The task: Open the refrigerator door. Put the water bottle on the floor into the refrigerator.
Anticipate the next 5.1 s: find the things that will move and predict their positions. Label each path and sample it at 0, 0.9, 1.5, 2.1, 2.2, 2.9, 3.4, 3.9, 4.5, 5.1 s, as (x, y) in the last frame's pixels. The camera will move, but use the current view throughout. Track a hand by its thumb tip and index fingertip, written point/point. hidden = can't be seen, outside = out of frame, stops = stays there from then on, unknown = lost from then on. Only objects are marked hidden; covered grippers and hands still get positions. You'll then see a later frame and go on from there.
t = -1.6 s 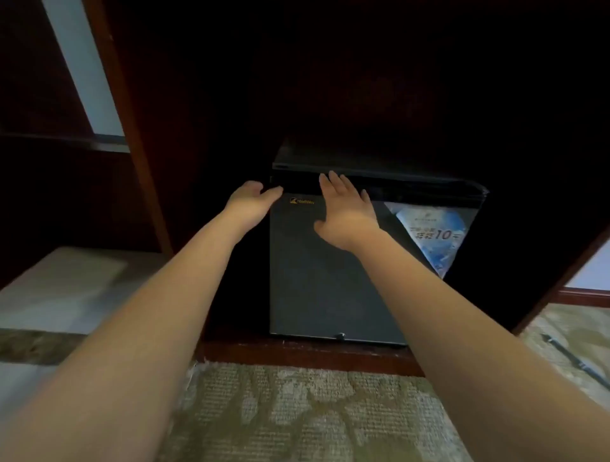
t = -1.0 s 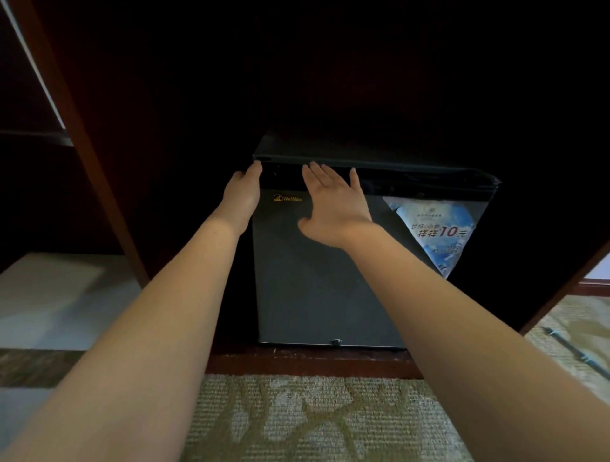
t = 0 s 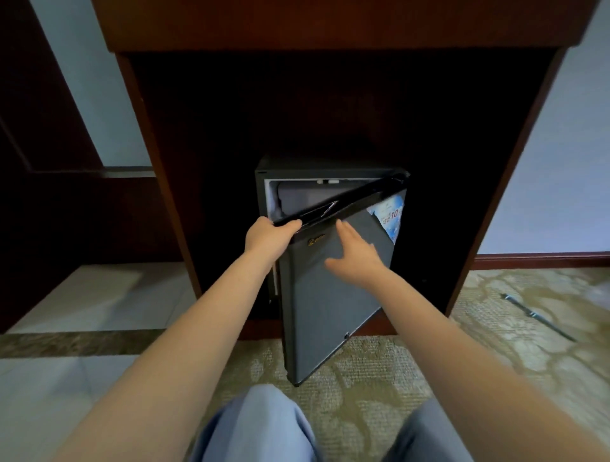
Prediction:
mini fridge door: (341, 276) (457, 304) (476, 275) stops
clear water bottle with white cap: hidden hidden hidden outside outside outside (563, 457) outside outside (547, 396)
clear water bottle with white cap: hidden hidden hidden outside outside outside outside outside outside (598, 444)
left hand: (297, 216)/(274, 223) (502, 280)/(492, 287) (549, 277)/(536, 278) (579, 413)/(560, 412) (574, 433)/(558, 425) outside/(514, 437) outside/(547, 445) outside/(527, 455) outside (561, 411)/(527, 374)
right hand: (324, 259)/(338, 216) (532, 304)/(551, 295) (603, 270)/(608, 265) (588, 430)/(588, 431) outside/(608, 460) outside (566, 427)/(568, 436) outside outside (578, 418)/(606, 422)

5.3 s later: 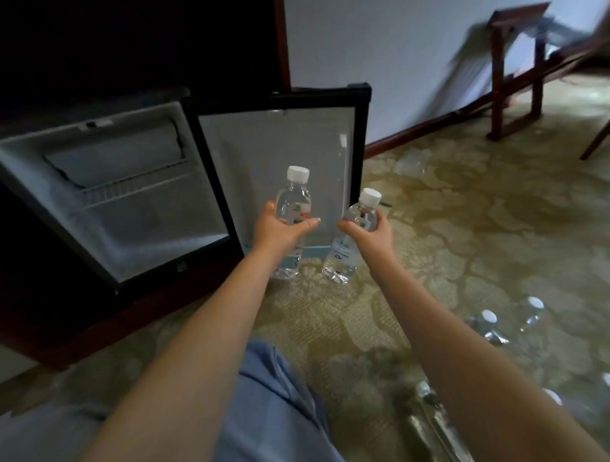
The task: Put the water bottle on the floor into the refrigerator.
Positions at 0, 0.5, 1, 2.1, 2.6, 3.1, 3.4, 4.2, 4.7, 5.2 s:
clear water bottle with white cap: (291, 224) (100, 244) (67, 251) (10, 221) (19, 225) (19, 228) (18, 228) (57, 191) (91, 179) (100, 162)
clear water bottle with white cap: (351, 238) (192, 215) (141, 221) (63, 168) stops
left hand: (319, 217)/(290, 206) (125, 215)/(79, 222) (83, 232)/(58, 241) (30, 212)/(1, 215) (38, 216)/(11, 217) (38, 219)/(13, 222) (36, 218)/(10, 219) (72, 174)/(37, 179) (42, 184)/(7, 191) (38, 191)/(5, 187)
right hand: (336, 221)/(360, 207) (171, 200)/(197, 176) (122, 218)/(152, 193) (51, 173)/(65, 148) (68, 194)/(77, 174) (69, 193)/(81, 173) (77, 186)/(88, 169) (54, 227)/(61, 193) (85, 200)/(93, 186) (90, 182)/(100, 163)

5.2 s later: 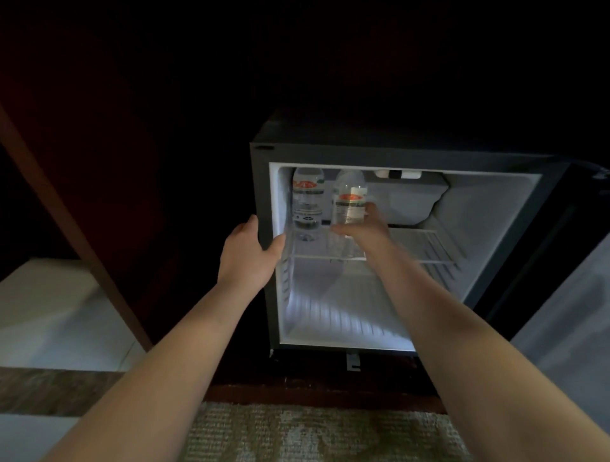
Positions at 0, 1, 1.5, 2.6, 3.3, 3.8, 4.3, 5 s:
left hand: (281, 231)/(251, 210) (283, 242)/(250, 210) (313, 278)/(293, 289) unknown
right hand: (327, 231)/(347, 210) (324, 228)/(357, 208) (352, 240)/(357, 242) unknown

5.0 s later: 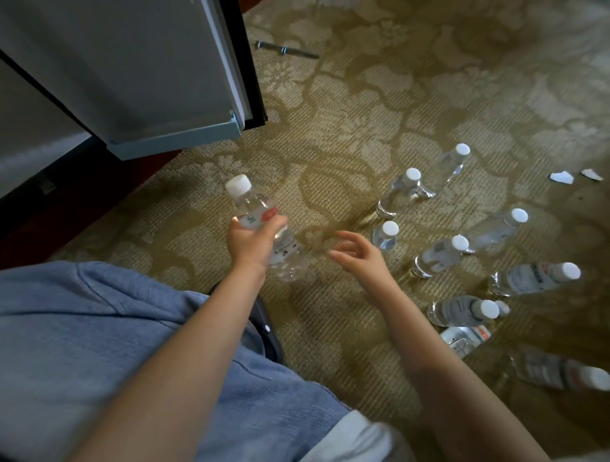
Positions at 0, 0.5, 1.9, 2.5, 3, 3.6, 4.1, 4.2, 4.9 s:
clear water bottle with white cap: (268, 229) (277, 250) (35, 143) outside outside outside outside outside outside
clear water bottle with white cap: (383, 237) (380, 241) (176, 101) outside outside outside outside outside outside
left hand: (284, 219)/(265, 213) (296, 241)/(274, 228) (96, 93)/(44, 95) outside outside outside outside outside outside
right hand: (327, 255)/(334, 236) (346, 249)/(395, 243) (163, 100)/(176, 89) outside outside outside outside outside outside

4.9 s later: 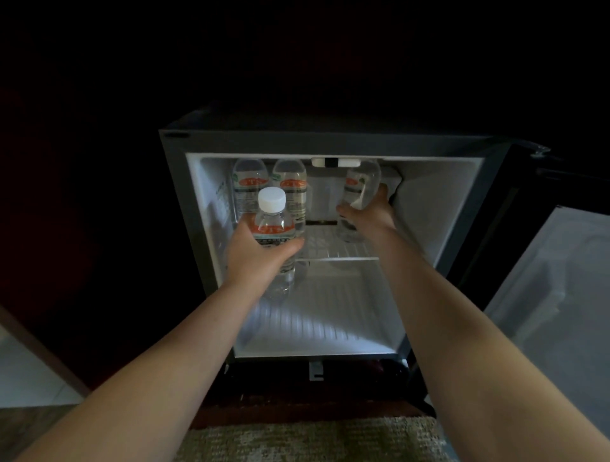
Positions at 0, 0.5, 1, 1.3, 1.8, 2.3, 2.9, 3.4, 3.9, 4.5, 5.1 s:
clear water bottle with white cap: (274, 240) (276, 241) (283, 244) (283, 251) (338, 251) (334, 203) (328, 194) stops
clear water bottle with white cap: (359, 198) (387, 199) (390, 194) stops
left hand: (307, 242)/(276, 217) (306, 242)/(279, 218) (313, 241)/(283, 219) (318, 237)/(287, 220) (356, 232)/(306, 234) (332, 267)/(310, 250) (325, 271)/(299, 253) (323, 271)/(295, 249) (318, 249)/(299, 238) (305, 210)/(288, 217) unknown
right hand: (343, 205)/(370, 189) (369, 209)/(392, 189) (373, 228)/(401, 219) (303, 298)/(294, 259) (319, 267)/(322, 263) (311, 217)/(327, 209) (305, 218)/(329, 197) (307, 224)/(329, 197) (324, 226)/(347, 205) (386, 211)/(384, 214) unknown

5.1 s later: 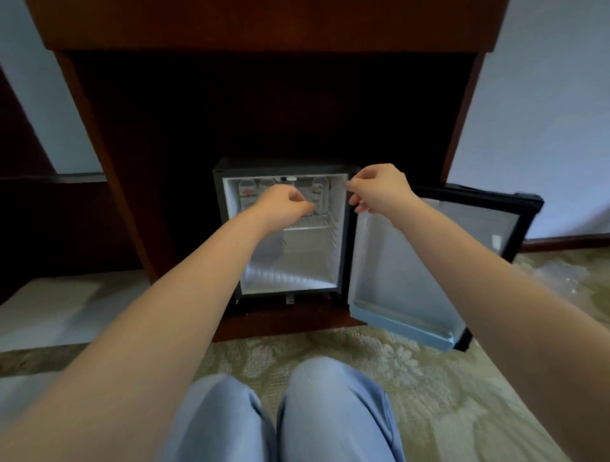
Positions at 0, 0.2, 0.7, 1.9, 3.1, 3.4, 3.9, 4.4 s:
left hand: (315, 202)/(309, 203) (377, 240)/(368, 241) (524, 396)/(511, 397) (562, 448)/(540, 421) outside outside outside outside
right hand: (348, 180)/(347, 187) (397, 226)/(398, 234) (555, 402)/(549, 411) outside outside outside outside outside

